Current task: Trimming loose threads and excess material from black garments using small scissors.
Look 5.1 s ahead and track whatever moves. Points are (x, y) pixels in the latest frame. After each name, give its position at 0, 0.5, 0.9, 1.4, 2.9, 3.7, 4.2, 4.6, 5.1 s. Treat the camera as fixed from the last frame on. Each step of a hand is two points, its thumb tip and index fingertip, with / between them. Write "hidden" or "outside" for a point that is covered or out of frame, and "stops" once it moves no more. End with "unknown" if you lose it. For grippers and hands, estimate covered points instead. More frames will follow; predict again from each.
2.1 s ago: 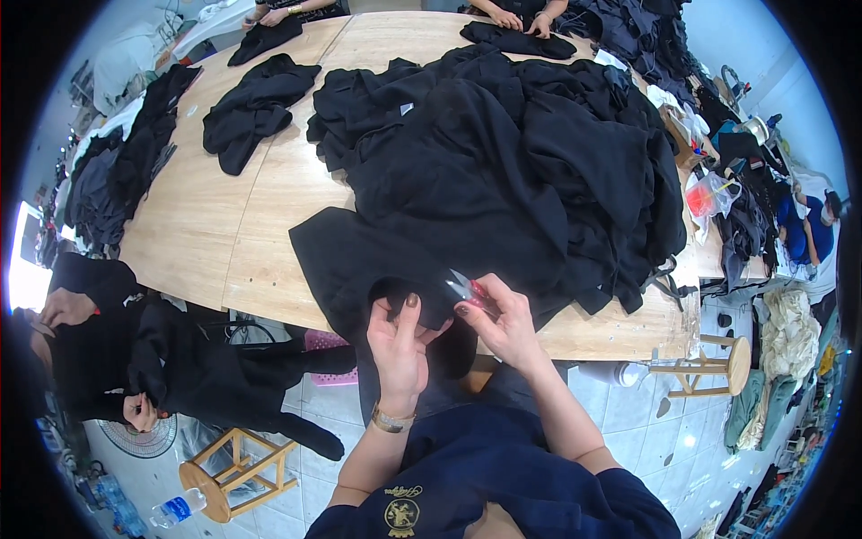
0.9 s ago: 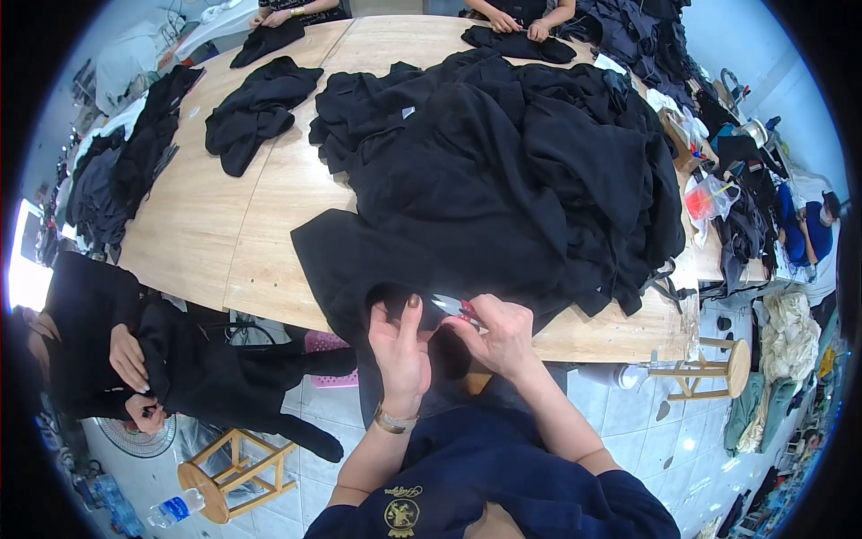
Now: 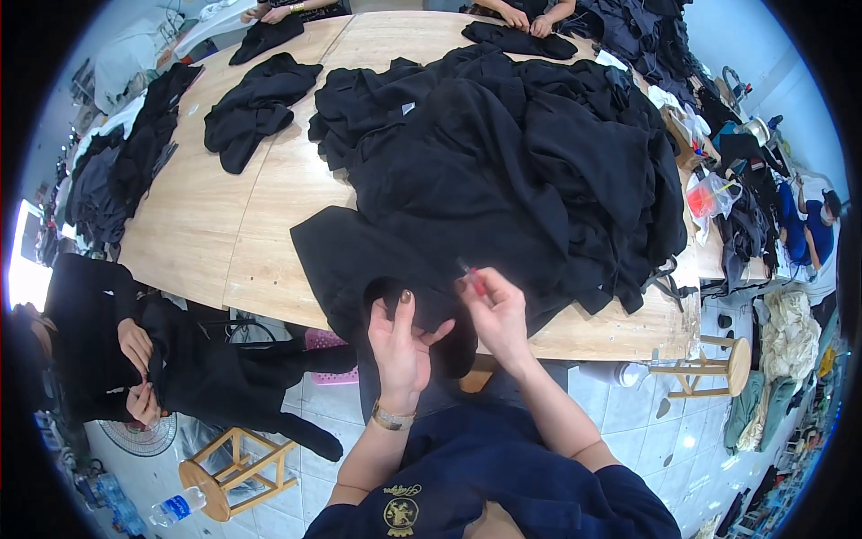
red-handled thread snips: (473, 279) (462, 296) (456, 298) (481, 287) (520, 272) (535, 256) (527, 251) (523, 258) (533, 262)
black garment with white label: (411, 263) (407, 265) (406, 266) (404, 265) (409, 277) (412, 293) (410, 296) stops
left hand: (406, 295)/(406, 294) (397, 295)/(401, 301) (398, 294)/(403, 306) (404, 291)/(406, 286) (398, 313)/(382, 294) (308, 321)/(326, 304) (319, 298)/(358, 286) (368, 346)/(392, 345) (344, 305)/(382, 282)
right hand: (459, 287)/(462, 285) (452, 304)/(461, 288) (448, 303)/(455, 297) (464, 297)/(465, 313) (500, 283)/(500, 286) (530, 262)/(513, 263) (522, 256)/(506, 256) (514, 261)/(497, 260) (522, 262)/(517, 258)

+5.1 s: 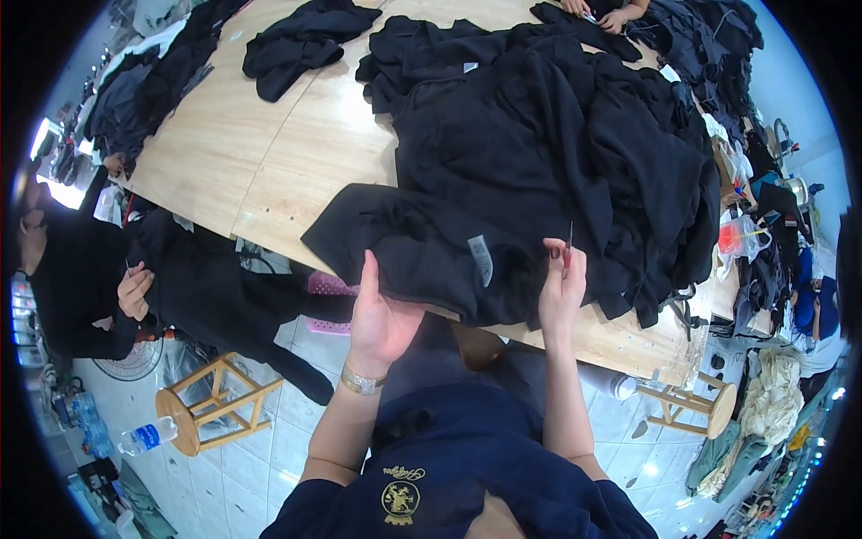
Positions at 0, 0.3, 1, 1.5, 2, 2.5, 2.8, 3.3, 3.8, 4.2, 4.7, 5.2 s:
red-handled thread snips: (568, 251) (470, 312) (465, 309) (465, 296) (481, 256) (482, 261) (453, 304) (445, 305) (451, 302) (492, 267) (483, 262) (481, 284)
left hand: (365, 253)/(412, 236) (375, 248)/(429, 237) (404, 274)/(449, 268) (410, 267)/(445, 268) (441, 292)/(413, 253) (415, 284)/(418, 281) (403, 280)/(407, 277) (413, 280)/(418, 278) (372, 271)/(393, 234) (395, 278)/(406, 233) (437, 282)/(429, 232) (448, 288)/(451, 273)
right hand: (558, 248)/(553, 243) (467, 304)/(466, 275) (457, 300)/(452, 285) (451, 291)/(454, 278) (456, 268)/(457, 275) (459, 272)/(465, 279) (445, 317)/(473, 312) (439, 316)/(467, 312) (446, 307)/(449, 276) (466, 273)/(462, 267) (466, 266)/(463, 271) (461, 279)/(466, 275)

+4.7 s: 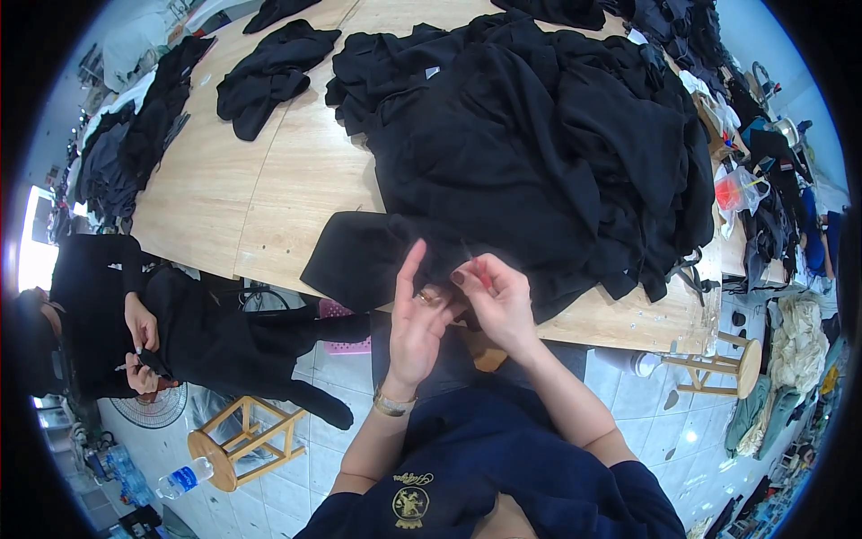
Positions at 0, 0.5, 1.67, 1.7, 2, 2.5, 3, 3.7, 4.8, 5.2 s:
red-handled thread snips: (475, 267) (476, 290) (473, 271) (474, 271) (461, 276) (482, 253) (485, 280) (450, 288) (488, 275) (477, 271)
left hand: (432, 295)/(418, 246) (445, 298)/(446, 283) (400, 287)/(408, 283) (401, 286)/(408, 283) (398, 285)/(406, 276) (448, 290)/(442, 261) (437, 286)/(435, 276) (411, 287)/(413, 279) (425, 274)/(428, 258) (435, 283)/(442, 261)
right hand: (459, 274)/(458, 279) (455, 288)/(460, 283) (455, 292)/(480, 290) (458, 287)/(483, 287) (452, 292)/(469, 277) (459, 268)/(460, 273) (457, 286)/(467, 278) (447, 299)/(473, 294) (479, 288)/(484, 272) (465, 290)/(477, 273)

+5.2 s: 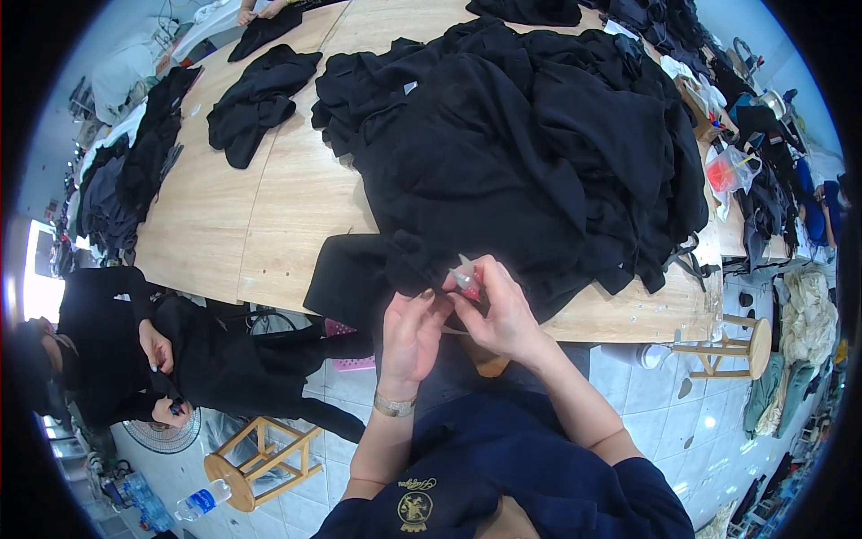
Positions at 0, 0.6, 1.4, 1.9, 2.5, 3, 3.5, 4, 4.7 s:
red-handled thread snips: (466, 279) (481, 266) (485, 291) (467, 300) (488, 283) (473, 286) (478, 285) (483, 284) (494, 276)
left hand: (427, 295)/(432, 272) (434, 292)/(429, 268) (427, 289)/(423, 267) (430, 291)/(421, 267) (419, 288)/(426, 271) (426, 291)/(431, 270) (425, 292)/(430, 271) (427, 293)/(431, 272) (455, 297)/(458, 279)
right hand: (457, 299)/(466, 281) (460, 290)/(476, 274) (472, 308)/(499, 303) (463, 314)/(492, 313) (476, 296)/(497, 300) (463, 298)/(494, 298) unknown

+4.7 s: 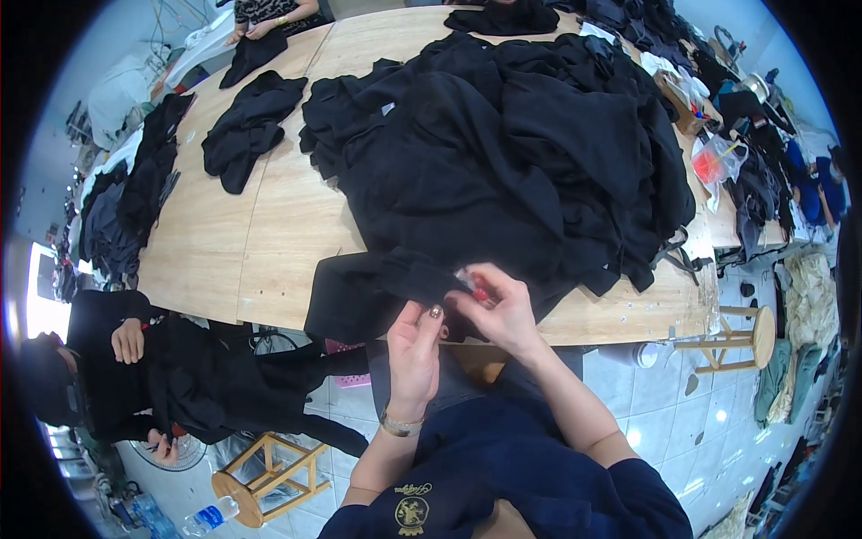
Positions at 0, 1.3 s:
right hand: (457, 285)/(465, 275) (472, 290)/(484, 280)

